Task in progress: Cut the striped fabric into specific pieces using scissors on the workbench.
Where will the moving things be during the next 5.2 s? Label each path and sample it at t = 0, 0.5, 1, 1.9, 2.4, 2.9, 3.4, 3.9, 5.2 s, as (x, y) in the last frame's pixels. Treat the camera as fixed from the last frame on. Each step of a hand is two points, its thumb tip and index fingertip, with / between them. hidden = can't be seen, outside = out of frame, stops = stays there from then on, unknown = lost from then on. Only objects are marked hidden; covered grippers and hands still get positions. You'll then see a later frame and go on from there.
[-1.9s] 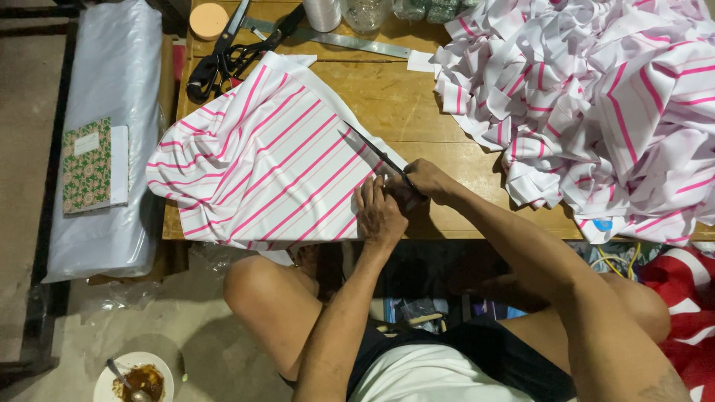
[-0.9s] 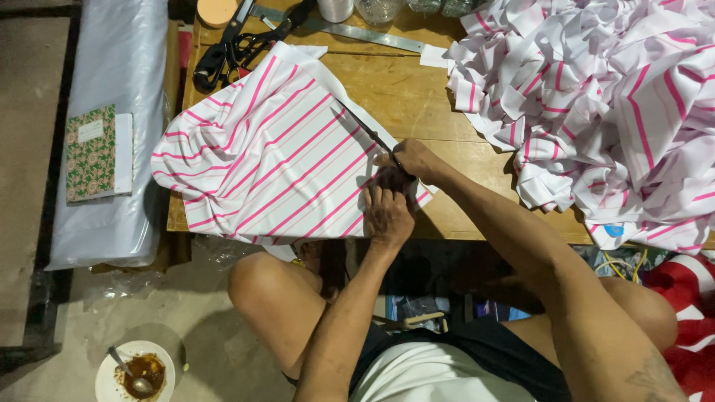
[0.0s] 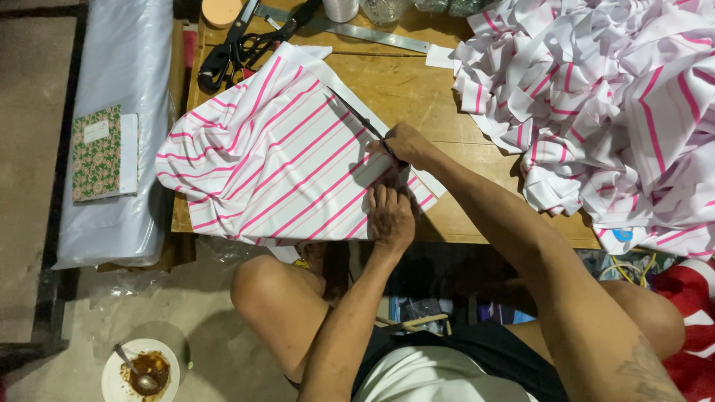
black-handled tailor scissors: (370, 128) (369, 130) (480, 140) (494, 158) (494, 158) (488, 157) (503, 174) (473, 279) (445, 270)
pink-striped white fabric piece: (285, 154) (288, 157) (295, 158) (310, 165) (314, 177) stops
narrow white fabric strip: hidden hidden hidden (432, 166) (453, 166) (460, 166) stops
left hand: (403, 202)/(402, 203) (403, 205)/(402, 203) (409, 199)/(397, 184) (416, 242)/(404, 200) (392, 217)/(368, 158) (407, 200)/(395, 165) (416, 194)/(395, 153) (401, 186)/(388, 154) (395, 195)/(381, 166)
right hand: (377, 147)/(385, 155) (383, 152)/(380, 160) (482, 178)/(495, 172) (451, 201)/(440, 185) (474, 189)/(474, 183) (495, 189)/(500, 170) (507, 201)/(504, 194) (460, 294)/(477, 306) (427, 274)/(443, 286)

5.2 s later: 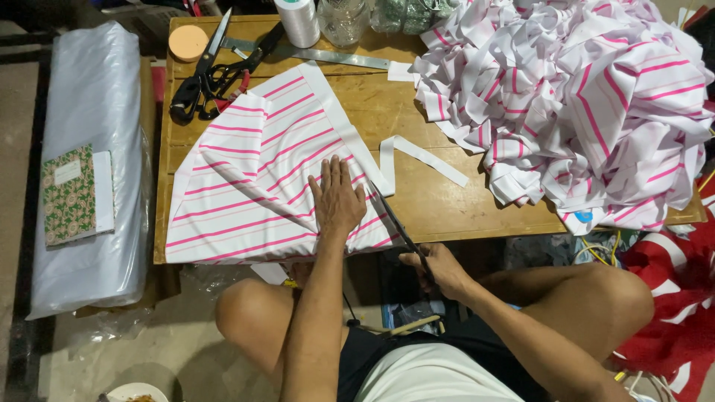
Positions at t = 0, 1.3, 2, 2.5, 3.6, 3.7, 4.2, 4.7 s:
black-handled tailor scissors: (411, 246) (392, 217) (384, 208) (377, 196) (363, 169) (363, 168) (356, 158) (350, 145)
left hand: (361, 188)/(344, 162) (366, 197)/(348, 165) (365, 198)/(351, 168) (364, 198)/(352, 170) (362, 202)/(354, 173) (361, 204)/(355, 173) (362, 209)/(355, 176) (363, 204)/(355, 186)
right hand: (399, 257)/(416, 267) (382, 232)/(397, 242) (378, 221)/(390, 232) (368, 207)/(382, 218) (359, 186)/(371, 197) (358, 186)/(371, 197) (350, 175)/(361, 188) (342, 163)/(356, 174)

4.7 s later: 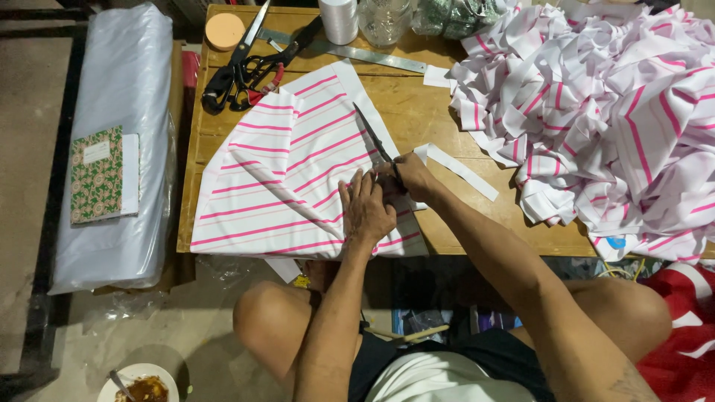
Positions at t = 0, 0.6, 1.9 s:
black-handled tailor scissors: (382, 151) (376, 138) (364, 120)
right hand: (370, 167)/(382, 179) (367, 152)/(379, 164) (359, 133)/(368, 141)

